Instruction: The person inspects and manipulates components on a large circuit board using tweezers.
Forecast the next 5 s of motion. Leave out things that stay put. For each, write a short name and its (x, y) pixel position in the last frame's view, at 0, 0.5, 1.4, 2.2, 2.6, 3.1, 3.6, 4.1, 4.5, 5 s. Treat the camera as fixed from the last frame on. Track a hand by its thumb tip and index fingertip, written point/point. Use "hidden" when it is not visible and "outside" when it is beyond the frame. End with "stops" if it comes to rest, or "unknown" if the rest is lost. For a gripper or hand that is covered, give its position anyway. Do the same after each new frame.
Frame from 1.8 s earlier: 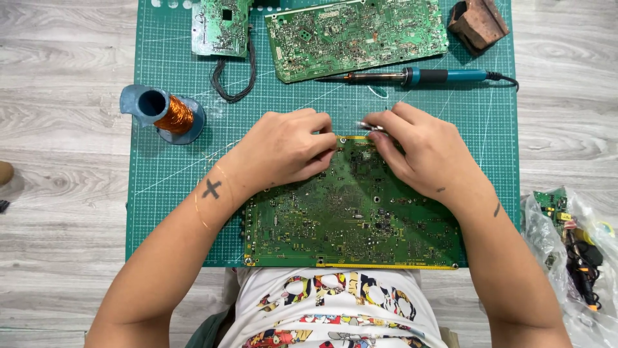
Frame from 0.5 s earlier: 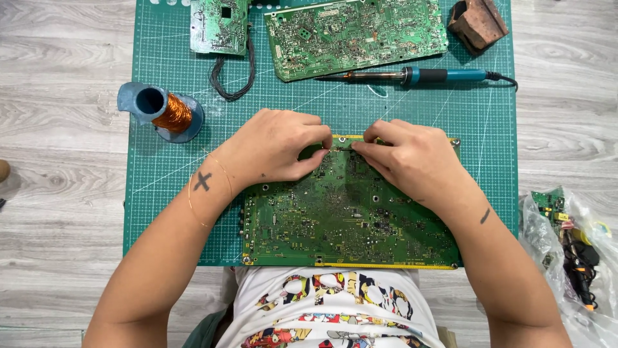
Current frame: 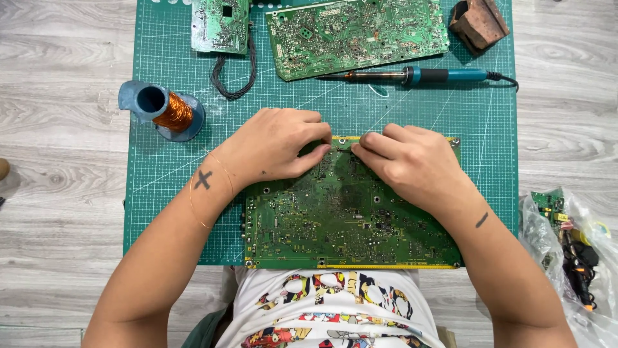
metal tweezers: (350, 150) (362, 142) (356, 139) (377, 168) (368, 181) (383, 153) (390, 145) (383, 142) stops
left hand: (326, 149)/(322, 143) (329, 151)/(326, 142) (333, 155)/(322, 148) (341, 158)/(338, 149) (341, 160)/(336, 152) (332, 151)/(325, 146) (330, 154)/(323, 150) (331, 159)/(323, 152) (331, 157)/(321, 153) (330, 154)/(319, 151)
right hand: (370, 161)/(357, 148) (372, 149)/(369, 139) (366, 150)/(366, 136) (359, 158)/(360, 151) (362, 165)/(359, 155) (369, 144)/(368, 133) (375, 140)/(373, 128) stops

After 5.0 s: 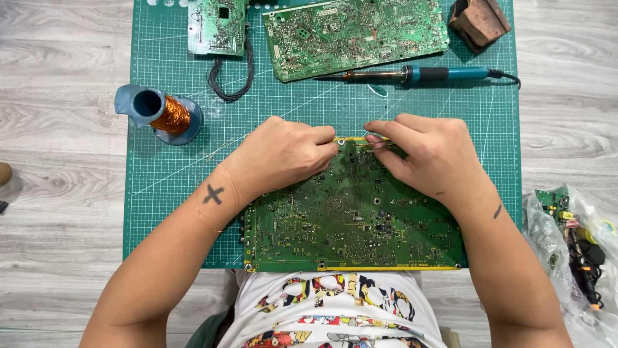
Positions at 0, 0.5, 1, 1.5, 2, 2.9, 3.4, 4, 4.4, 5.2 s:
metal tweezers: (382, 141) (378, 143) (352, 149) (349, 152) (347, 152) (345, 154) (344, 154) (347, 154) (344, 154) (378, 134)
right hand: (371, 143)/(370, 130) (367, 149)/(374, 124) (360, 158)/(360, 144) (358, 162)/(358, 151) (358, 162)/(357, 152) (354, 163)/(350, 151) (354, 162)/(350, 153) (356, 159)/(349, 150) (355, 165)/(351, 153) (376, 143)/(375, 129)

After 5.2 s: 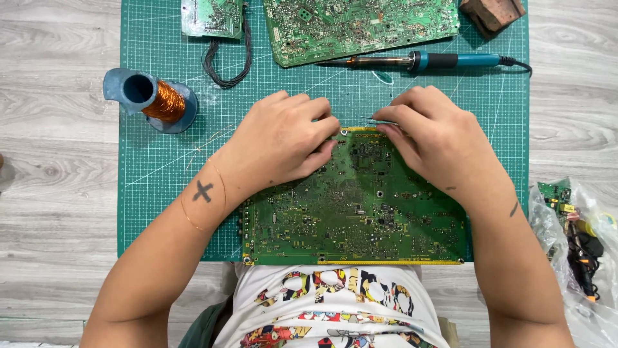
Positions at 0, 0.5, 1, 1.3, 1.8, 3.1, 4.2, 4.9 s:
metal tweezers: (382, 122) (377, 125) (353, 130) (377, 123) (366, 128) (364, 115) stops
left hand: (331, 145)/(323, 136) (330, 143)/(320, 136) (328, 143)/(319, 134) (327, 136)/(323, 124) (340, 134)/(339, 123) (335, 144)/(332, 130) stops
right hand: (380, 131)/(379, 116) (374, 136)/(373, 121) (365, 142)/(361, 128) (377, 132)/(375, 119) (378, 135)/(375, 121) (345, 136)/(349, 127) stops

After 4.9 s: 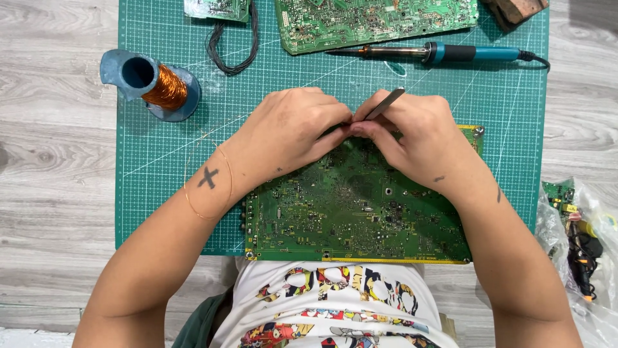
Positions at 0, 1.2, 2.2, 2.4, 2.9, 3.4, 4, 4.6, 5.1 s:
metal tweezers: (379, 109) (386, 107) (386, 107) (394, 101) (402, 93) (410, 103) (436, 105) (411, 127) (395, 130)
thin copper wire strand: (227, 160) (225, 160) (224, 161) (226, 162) (231, 169) (219, 162) (214, 166) (221, 165) (223, 161)
left hand: (347, 135)/(342, 123) (342, 129)/(342, 120) (341, 134)/(340, 125) (342, 141)/(342, 127) (343, 143)/(345, 123) (329, 97)/(317, 91) (331, 111)/(326, 102) (343, 134)/(346, 122) (335, 143)/(331, 131)
right hand: (357, 125)/(360, 120) (359, 125)/(363, 119) (362, 122)/(365, 117) (372, 114)/(371, 110) (378, 106)/(379, 100) (378, 120)/(383, 110) (405, 118)/(418, 105) (414, 133)/(420, 118) (398, 135)/(395, 123)

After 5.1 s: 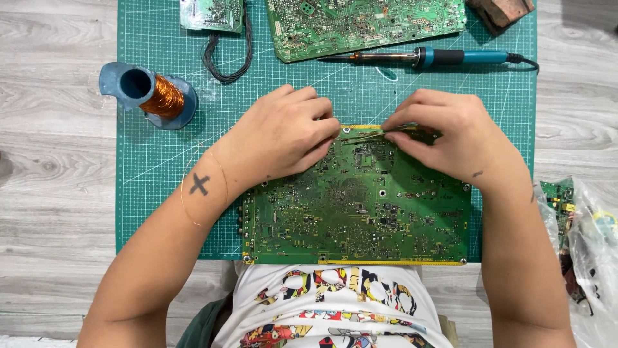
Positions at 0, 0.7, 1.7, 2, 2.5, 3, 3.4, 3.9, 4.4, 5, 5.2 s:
metal tweezers: (388, 132) (415, 119) (400, 141) (395, 144) (392, 147) (390, 145) (390, 134) (424, 116) (422, 117) (415, 121) (408, 122)
right hand: (391, 137)/(388, 125) (400, 129)/(402, 111) (367, 144)/(372, 141) (364, 148)/(371, 144) (362, 148)/(367, 145) (361, 146)/(366, 141) (360, 137)/(363, 132) (383, 123)/(392, 117) (381, 120)/(391, 114) (375, 124)/(387, 118) (371, 128)/(382, 119)

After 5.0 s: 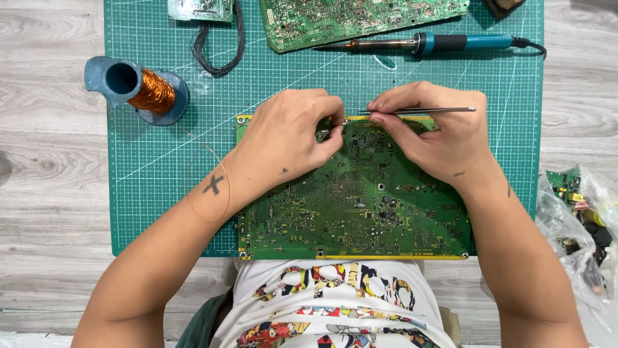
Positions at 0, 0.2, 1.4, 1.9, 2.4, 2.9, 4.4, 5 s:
metal tweezers: (417, 111) (411, 113) (407, 113) (406, 114) (398, 124) (393, 129) (383, 124) (380, 123)
right hand: (376, 115)/(388, 109) (371, 119)/(383, 109) (369, 122)/(380, 109) (367, 123)/(377, 111) (362, 134)/(363, 122) (361, 136)/(360, 124) (356, 132)/(356, 127) (353, 133)/(353, 127)

